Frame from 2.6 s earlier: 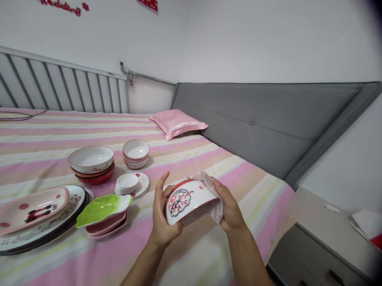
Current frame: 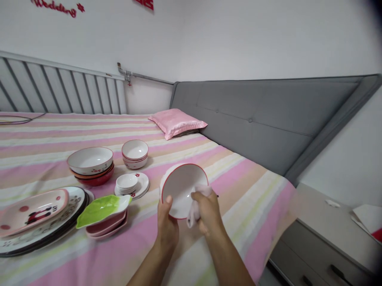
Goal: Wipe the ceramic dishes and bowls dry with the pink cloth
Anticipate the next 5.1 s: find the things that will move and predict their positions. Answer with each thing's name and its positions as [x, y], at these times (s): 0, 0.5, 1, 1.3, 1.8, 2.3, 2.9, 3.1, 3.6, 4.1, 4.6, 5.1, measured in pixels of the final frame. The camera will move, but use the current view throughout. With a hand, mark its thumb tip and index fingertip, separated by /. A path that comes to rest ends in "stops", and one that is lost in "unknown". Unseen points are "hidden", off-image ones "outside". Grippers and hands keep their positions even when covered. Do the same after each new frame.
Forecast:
white ceramic bowl with red rim: [184, 191] [186, 213] [189, 198] [185, 201] [187, 206] [200, 211] [172, 196] [179, 198] [203, 217] [180, 199] [207, 223] [186, 202]
pink cloth: [198, 203] [196, 190] [204, 181] [190, 194] [189, 203] [217, 198] [178, 180] [181, 175] [212, 192] [183, 184] [222, 196] [189, 181]
left hand: [167, 194]/[172, 182] [183, 207]/[186, 189] [187, 213]/[183, 180] [190, 209]/[181, 181] [195, 216]/[191, 191] [200, 229]/[202, 195] [175, 196]/[173, 180] [181, 199]/[181, 183] [205, 239]/[206, 201] [184, 206]/[181, 184] [203, 244]/[202, 199] [191, 216]/[190, 187]
right hand: [192, 192]/[195, 188] [198, 198]/[187, 183] [202, 209]/[208, 162] [192, 193]/[185, 175] [190, 187]/[181, 178] [214, 175]/[214, 181] [176, 200]/[174, 177] [180, 195]/[179, 175] [210, 180]/[199, 178] [180, 196]/[179, 175] [213, 182]/[196, 183] [190, 193]/[187, 175]

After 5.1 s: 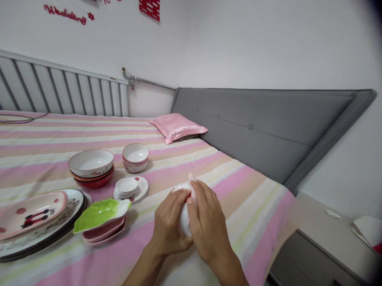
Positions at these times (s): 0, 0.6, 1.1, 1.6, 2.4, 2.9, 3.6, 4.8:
white ceramic bowl with red rim: [188, 209] [206, 237] [183, 202] [180, 195] [188, 208] [185, 201] [178, 188] [192, 211]
pink cloth: [192, 188] [214, 203] [202, 218] [188, 232] [211, 203] [209, 206] [189, 209] [215, 208]
left hand: [193, 223]/[193, 194] [199, 263]/[206, 208] [170, 206]/[164, 191] [173, 205]/[174, 196] [179, 197]/[181, 196] [171, 198]/[173, 194] [171, 193]/[183, 187] [179, 209]/[185, 192]
right hand: [193, 200]/[190, 181] [210, 192]/[195, 192] [213, 185]/[189, 183] [187, 196]/[190, 189] [198, 196]/[198, 184] [216, 183]/[202, 176] [199, 202]/[208, 184] [205, 197]/[202, 180]

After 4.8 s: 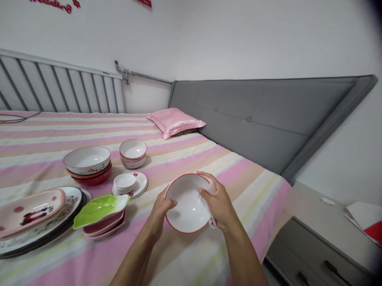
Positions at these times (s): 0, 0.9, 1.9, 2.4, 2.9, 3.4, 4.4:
white ceramic bowl with red rim: [188, 203] [183, 215] [184, 196] [183, 211] [184, 221] [193, 199] [192, 199]
pink cloth: [211, 199] [195, 192] [206, 206] [203, 193] [191, 201] [207, 206] [216, 201]
left hand: [175, 202]/[181, 185] [171, 192]/[174, 180] [176, 201]/[176, 183] [175, 210]/[183, 186] [178, 217]/[183, 188] [174, 193]/[181, 177] [182, 216]/[183, 180]
right hand: [200, 189]/[197, 173] [194, 196]/[183, 185] [195, 187]/[198, 171] [193, 201]/[186, 181] [197, 211]/[176, 196] [200, 185]/[199, 180] [223, 172]/[200, 170]

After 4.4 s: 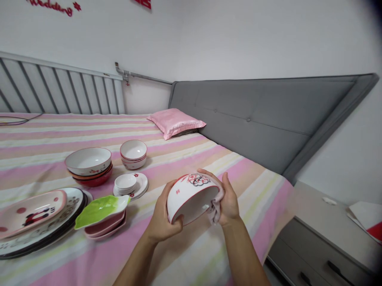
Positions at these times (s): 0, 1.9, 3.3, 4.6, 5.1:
white ceramic bowl with red rim: [193, 199] [181, 203] [160, 188] [182, 230] [180, 224]
pink cloth: [217, 201] [196, 182] [175, 200] [188, 197] [185, 196]
left hand: [183, 216]/[183, 180] [185, 199]/[184, 191] unknown
right hand: [224, 172]/[201, 170] [167, 206]/[166, 193] [170, 195]/[183, 182] [197, 203]/[184, 193] [194, 201]/[182, 192]

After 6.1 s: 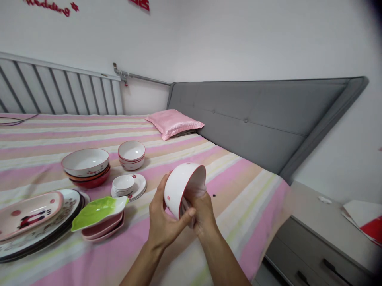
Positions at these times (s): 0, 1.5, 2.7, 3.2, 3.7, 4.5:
white ceramic bowl with red rim: [184, 191] [180, 245] [187, 197] [188, 217] [188, 249] [186, 223]
pink cloth: [191, 207] [179, 208] [198, 201] [203, 203] [185, 208] [199, 200]
left hand: [192, 207]/[169, 173] [177, 210]/[187, 211] [188, 207]/[176, 175] [183, 214]/[189, 187] [185, 227]/[189, 224] [180, 216]/[189, 199]
right hand: [183, 188]/[184, 182] [188, 210]/[178, 206] [192, 188]/[194, 181] [198, 194]/[197, 188] [194, 212]/[184, 209] [195, 197]/[194, 191]

